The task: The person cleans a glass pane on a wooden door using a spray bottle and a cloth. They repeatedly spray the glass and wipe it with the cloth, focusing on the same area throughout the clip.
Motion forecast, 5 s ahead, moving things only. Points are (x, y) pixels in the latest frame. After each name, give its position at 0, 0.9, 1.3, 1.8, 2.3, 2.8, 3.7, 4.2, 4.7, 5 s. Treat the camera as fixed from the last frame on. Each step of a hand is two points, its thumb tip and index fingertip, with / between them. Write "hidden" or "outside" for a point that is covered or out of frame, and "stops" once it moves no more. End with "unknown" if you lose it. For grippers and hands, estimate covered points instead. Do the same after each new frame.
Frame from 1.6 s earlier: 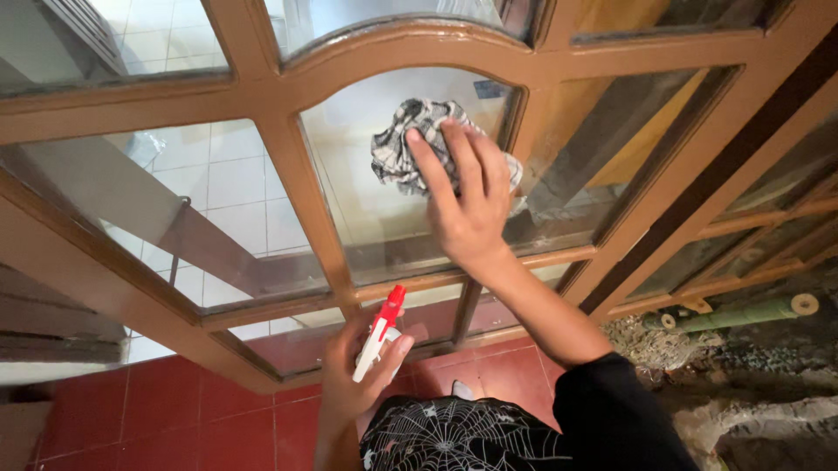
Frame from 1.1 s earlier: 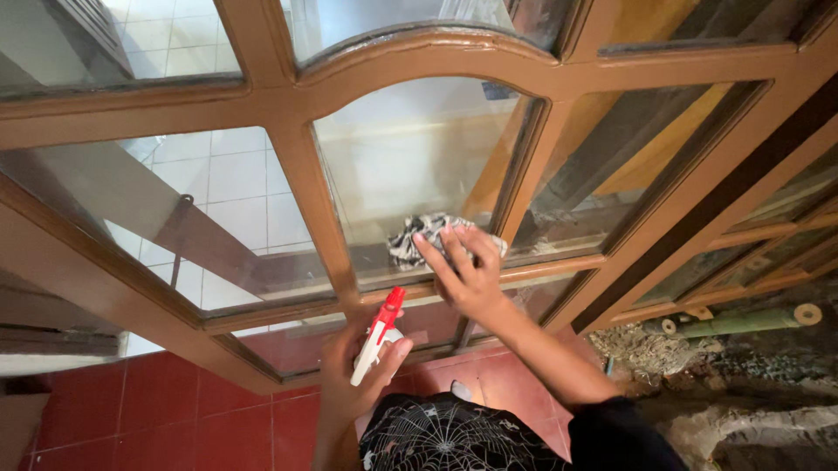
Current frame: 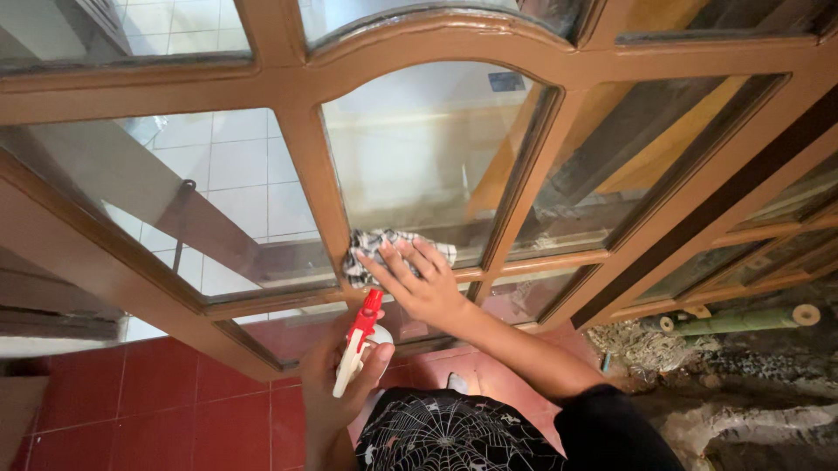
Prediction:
white spray bottle with red nozzle: (363, 344) (370, 348) (372, 346) (375, 344) (376, 345) (375, 342) (365, 344) (344, 348) (335, 352) (335, 352)
black and white checkered cloth: (389, 256) (399, 118) (477, 114) (466, 188) (468, 156) (449, 265) (418, 276) (437, 273) (409, 277) (451, 268)
left hand: (386, 348)/(374, 311) (393, 349)/(382, 313) (396, 349)/(388, 313) (399, 346)/(389, 312) (399, 346)/(391, 312) (396, 344)/(386, 311) (387, 346)/(376, 312) (365, 346)/(354, 317) (349, 343)/(342, 317) (349, 344)/(344, 317)
right hand: (391, 270)/(363, 254) (423, 132)/(384, 104) (487, 153)/(479, 112) (480, 210)/(467, 179) (491, 182)/(469, 149) (458, 282)/(440, 261) (418, 301)/(403, 275) (441, 294)/(424, 270) (415, 303)/(397, 274) (461, 289)/(444, 266)

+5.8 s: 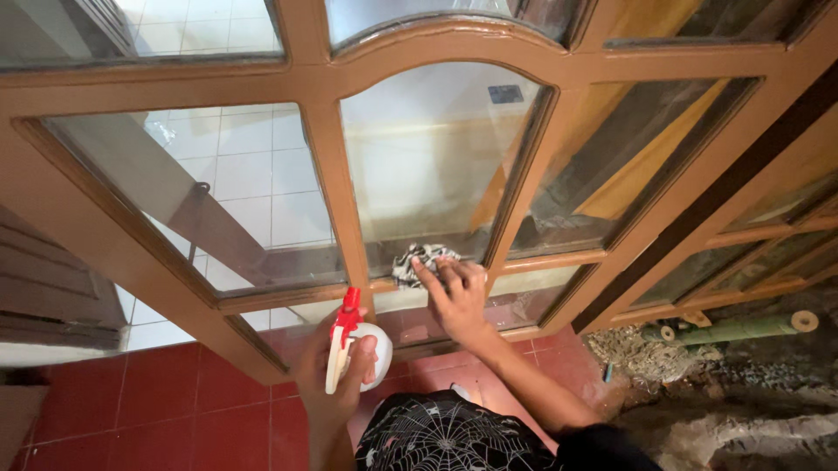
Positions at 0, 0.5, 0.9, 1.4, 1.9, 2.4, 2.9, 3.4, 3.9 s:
white spray bottle with red nozzle: (350, 344) (381, 328) (381, 329) (358, 327) (338, 336) (343, 336) (354, 333) (368, 330) (365, 332)
black and white checkered cloth: (427, 266) (458, 117) (444, 218) (409, 179) (382, 220) (388, 230) (400, 103) (468, 168) (461, 158)
left hand: (368, 340)/(356, 311) (406, 329)/(394, 296) (403, 330)/(393, 295) (380, 323)/(369, 289) (355, 330)/(346, 296) (361, 335)/(351, 299) (374, 332)/(363, 297) (389, 327)/(379, 293) (384, 327)/(374, 293)
right hand: (434, 283)/(415, 263) (476, 149)/(457, 117) (460, 229)/(436, 213) (427, 193)/(400, 173) (387, 234)/(368, 216) (400, 242)/(374, 224) (427, 124)/(397, 94) (483, 197)/(469, 164) (477, 184)/(459, 152)

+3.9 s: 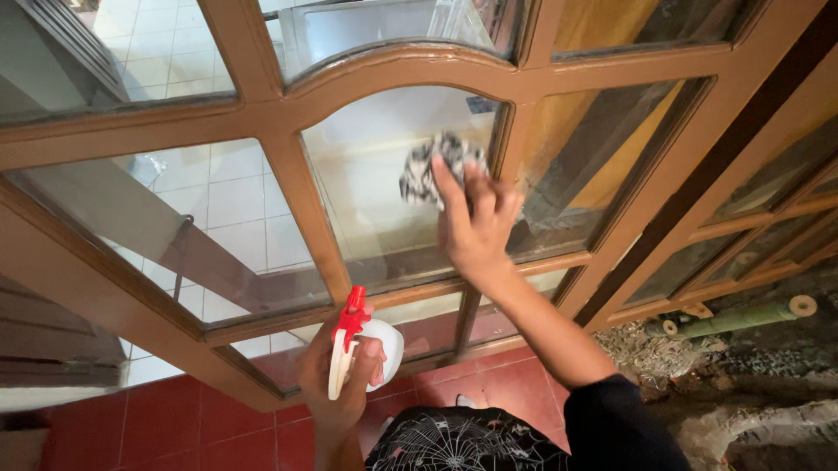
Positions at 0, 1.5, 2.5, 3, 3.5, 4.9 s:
white spray bottle with red nozzle: (355, 345) (351, 349) (363, 333) (365, 331) (351, 338) (357, 334)
black and white checkered cloth: (441, 170) (435, 180) (459, 183) (450, 247) (464, 130) (430, 118)
left hand: (373, 340)/(363, 306) (369, 347)/(359, 313) (381, 331)/(374, 297) (380, 327)/(376, 295) (369, 334)/(363, 304) (375, 330)/(366, 299)
right hand: (458, 194)/(438, 165) (454, 205)/(431, 179) (458, 210)/(462, 177) (448, 265)/(448, 241) (456, 161)/(467, 119) (442, 144)/(427, 103)

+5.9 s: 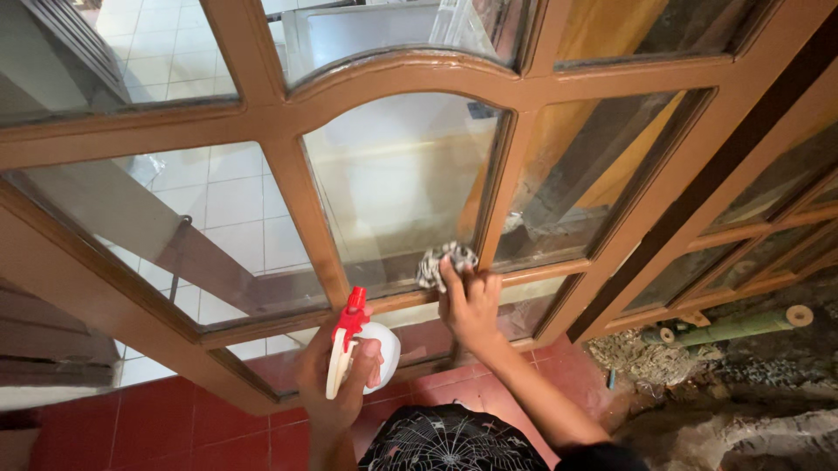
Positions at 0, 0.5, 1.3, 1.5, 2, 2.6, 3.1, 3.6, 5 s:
white spray bottle with red nozzle: (354, 345) (342, 355) (325, 362) (324, 361) (327, 361) (335, 364) (331, 370) (369, 355) (414, 355)
black and white checkered cloth: (446, 266) (444, 218) (377, 257) (369, 228) (410, 139) (415, 258) (362, 205) (417, 279) (418, 289)
left hand: (371, 341)/(363, 309) (360, 351)/(351, 319) (343, 357)/(334, 324) (340, 355)/(330, 321) (342, 354)/(334, 322) (352, 360)/(343, 327) (349, 367)/(340, 333) (391, 365)/(378, 341) (432, 378)/(414, 305)
right hand: (450, 282)/(443, 261) (453, 243)/(442, 212) (395, 262)/(363, 249) (386, 242)/(362, 223) (428, 168)/(403, 134) (421, 264)/(404, 251) (393, 215)/(358, 197) (427, 301)/(415, 275) (458, 313)/(443, 278)

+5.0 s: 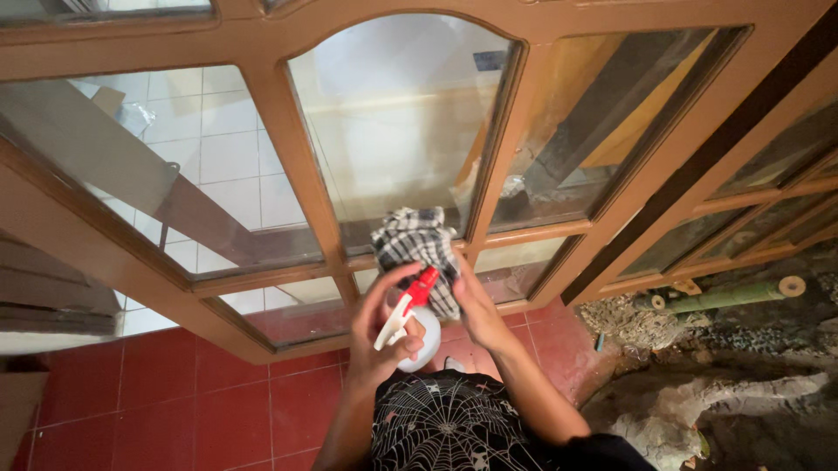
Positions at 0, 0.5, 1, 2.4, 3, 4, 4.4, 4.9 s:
white spray bottle with red nozzle: (409, 318) (414, 302) (473, 327) (475, 291) (471, 297) (465, 308) (475, 294) (480, 286)
black and white checkered cloth: (416, 251) (395, 236) (357, 245) (409, 305) (393, 292) (394, 277) (421, 282) (409, 279)
left hand: (426, 342)/(412, 267) (428, 343)/(386, 243) (380, 275)/(355, 260) (382, 291)/(399, 286) (365, 278)/(394, 265) (423, 286)/(374, 245) (403, 287)/(383, 248) (411, 289)/(373, 251)
right hand: (456, 278)/(443, 242) (407, 359)/(427, 271) (467, 368)/(451, 289) (460, 311)/(460, 246) (463, 314)/(458, 271) (439, 316)/(448, 279) (436, 302)/(450, 269) (436, 293)/(462, 258)

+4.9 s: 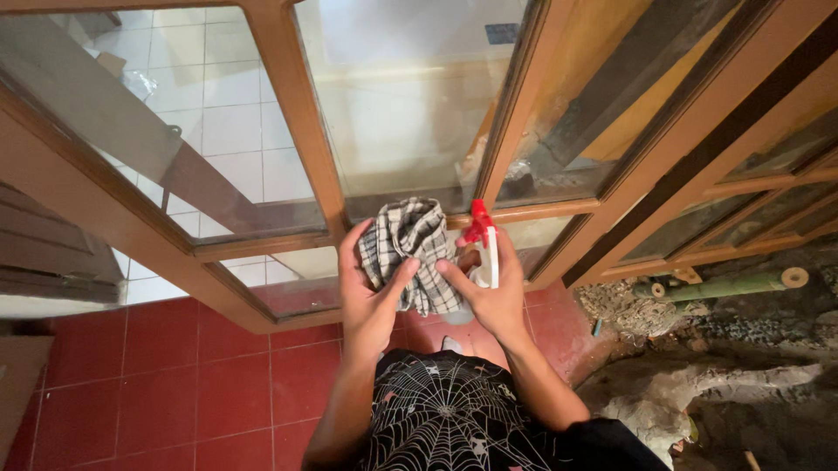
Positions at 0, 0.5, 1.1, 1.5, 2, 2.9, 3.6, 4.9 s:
black and white checkered cloth: (410, 253) (413, 254) (442, 273) (429, 271) (417, 288) (419, 278) (428, 282) (414, 245)
left hand: (412, 262)/(374, 223) (402, 260)/(363, 227) (427, 285)/(426, 249) (412, 275)/(401, 265) (405, 259)/(378, 235) (421, 294)/(401, 238) (424, 283)/(415, 248) (415, 269)/(409, 252)
right hand: (437, 268)/(464, 233) (447, 275)/(459, 237) (462, 281)/(464, 246) (470, 265)/(471, 227) (455, 275)/(461, 236) (459, 268)/(466, 233) (466, 258)/(470, 229) (444, 269)/(459, 237)

